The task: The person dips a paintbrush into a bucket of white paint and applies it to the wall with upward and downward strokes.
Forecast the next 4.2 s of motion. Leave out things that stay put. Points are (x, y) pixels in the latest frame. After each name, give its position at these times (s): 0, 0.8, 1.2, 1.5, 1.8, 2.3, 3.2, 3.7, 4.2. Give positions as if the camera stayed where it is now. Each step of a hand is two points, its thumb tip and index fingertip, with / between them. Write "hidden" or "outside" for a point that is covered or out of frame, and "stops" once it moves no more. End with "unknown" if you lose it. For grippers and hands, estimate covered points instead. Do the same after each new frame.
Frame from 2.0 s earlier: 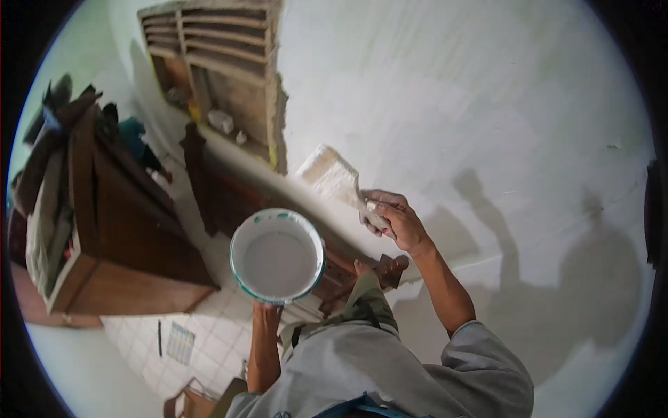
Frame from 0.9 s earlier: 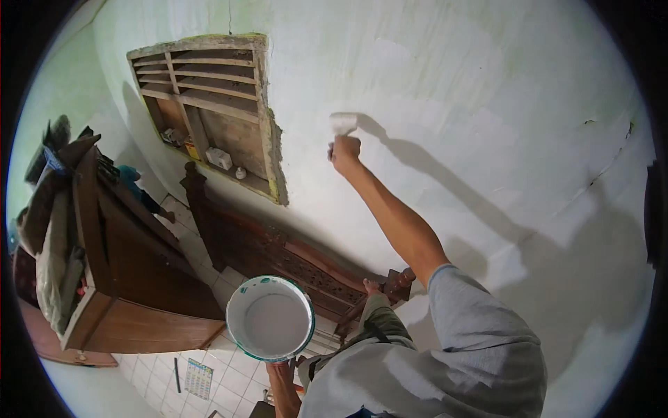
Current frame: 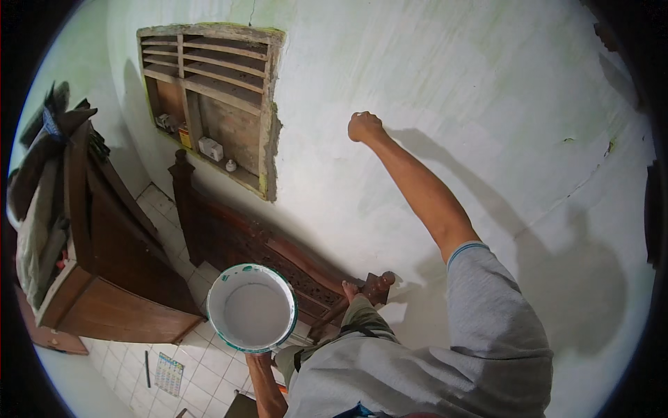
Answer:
wide paintbrush: hidden hidden hidden hidden (437, 73) (412, 131) (372, 214) (351, 235) (306, 272)
right hand: (356, 123)/(358, 114) (375, 117)/(378, 108) (435, 26)/(436, 23) (389, 135)/(388, 124) (430, 59)/(437, 64) (390, 144)/(391, 138) (376, 224)/(378, 223) (366, 257)/(363, 251) (338, 270)/(325, 256)

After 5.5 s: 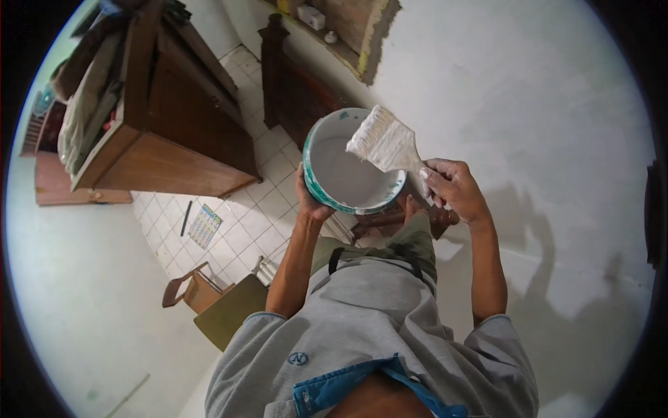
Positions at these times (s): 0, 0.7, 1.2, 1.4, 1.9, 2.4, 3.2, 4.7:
white and teal paint bucket: (353, 162) (323, 181) hidden hidden hidden hidden (314, 182) hidden
wide paintbrush: (395, 149) (502, 53) outside (462, 27) hidden outside hidden hidden
left hand: (301, 165)/(334, 155) (293, 193)/(311, 185) unknown
right hand: (425, 172)/(417, 174) (492, 78)/(497, 72) (482, 11)/(479, 14) (450, 27)/(445, 29) outside outside unknown

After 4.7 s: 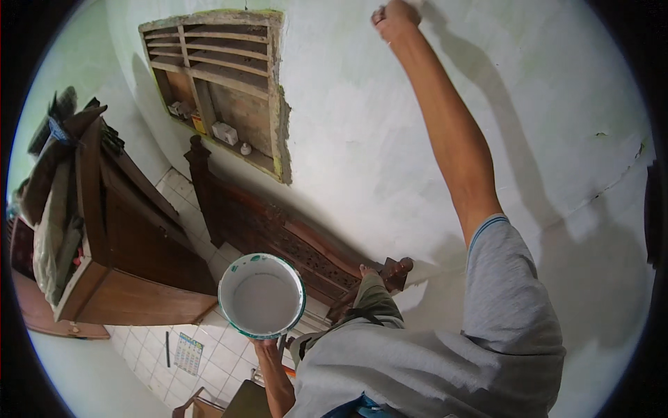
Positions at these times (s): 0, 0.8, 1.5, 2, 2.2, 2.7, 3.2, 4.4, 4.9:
white and teal paint bucket: hidden hidden (264, 294) (267, 304) (269, 303) (272, 295) (268, 300) hidden (258, 319)
wide paintbrush: hidden (350, 161) (327, 73) outside outside outside outside (327, 130) (229, 276)
right hand: (390, 5)/(385, 2) (341, 168)/(337, 168) (347, 83)/(344, 76) (315, 8)/(321, 5) (312, 67)/(308, 62) outside outside (351, 154)/(356, 149) (257, 289)/(250, 290)

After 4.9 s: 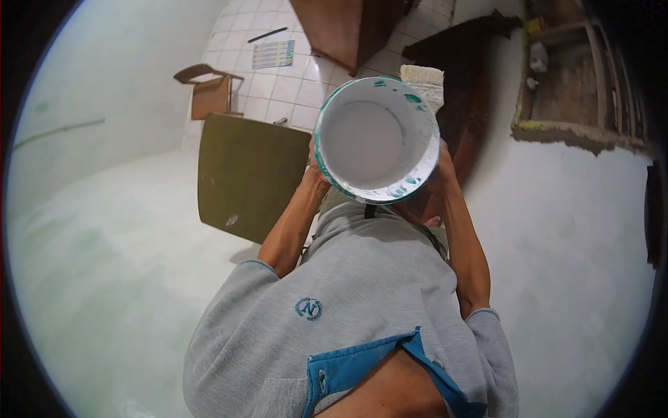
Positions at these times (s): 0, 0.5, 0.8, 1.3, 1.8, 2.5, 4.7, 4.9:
white and teal paint bucket: (376, 140) (277, 166) (266, 181) (264, 185) (261, 183) hidden (406, 174) (404, 177)
wide paintbrush: (425, 92) (305, 114) (290, 128) (282, 132) (283, 130) (292, 170) (472, 210) (472, 213)
right hand: (420, 135)/(413, 123) (307, 137)/(304, 137) (291, 151)/(295, 151) (285, 156)/(288, 154) (287, 153)/(292, 154) (326, 180)/(317, 164) (445, 225)/(436, 211) (442, 229)/(436, 214)

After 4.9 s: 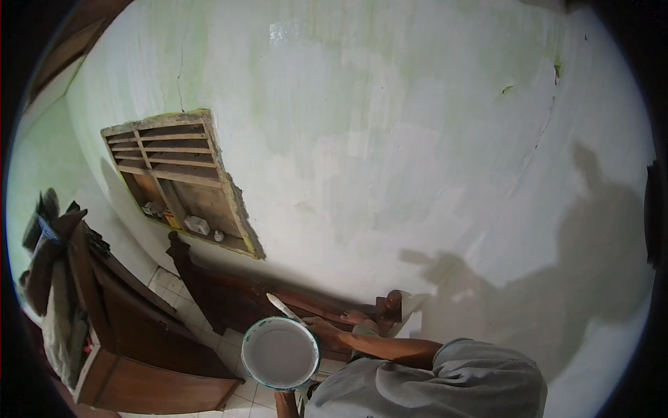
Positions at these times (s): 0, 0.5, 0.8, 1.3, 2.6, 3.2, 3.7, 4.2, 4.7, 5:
white and teal paint bucket: (281, 353) (271, 344) (268, 333) (276, 337) (270, 318) hidden hidden hidden (267, 334) (267, 334)
wide paintbrush: (285, 309) (296, 281) (284, 323) (255, 338) (341, 145) (374, 33) (383, 43) (388, 77) (392, 109) (400, 36)
left hand: (265, 361)/(277, 350) (252, 360)/(264, 346) (245, 349)/(257, 333) (240, 357)/(255, 339) (254, 332)/(273, 316) unknown
right hand: (297, 328)/(294, 332) (322, 300)/(318, 290) (323, 314)/(303, 304) (270, 339)/(268, 336) (367, 165)/(360, 153) (369, 47)/(368, 41) (376, 58)/(377, 54) outside (378, 100)/(387, 92) (390, 52)/(393, 48)

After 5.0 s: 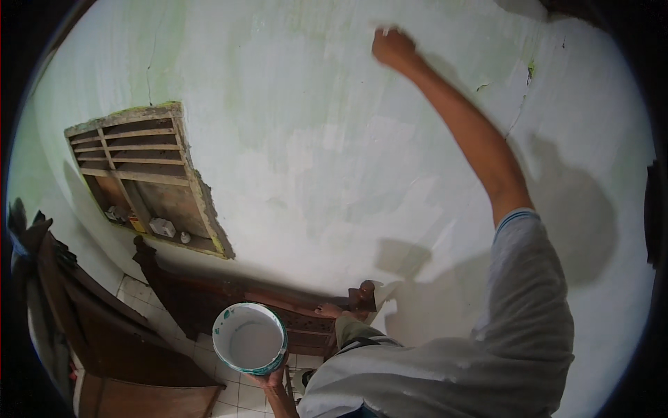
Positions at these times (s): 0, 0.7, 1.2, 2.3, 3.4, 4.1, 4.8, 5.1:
wide paintbrush: (384, 28) hidden hidden (350, 132) (340, 79) (362, 105) (346, 215) (361, 138)
right hand: (373, 43)/(375, 39) (331, 6)/outside (326, 1)/(330, 0) (346, 146)/(346, 138) (327, 75)/(331, 76) (346, 96)/(355, 89) (351, 221)/(353, 214) (364, 157)/(372, 149)

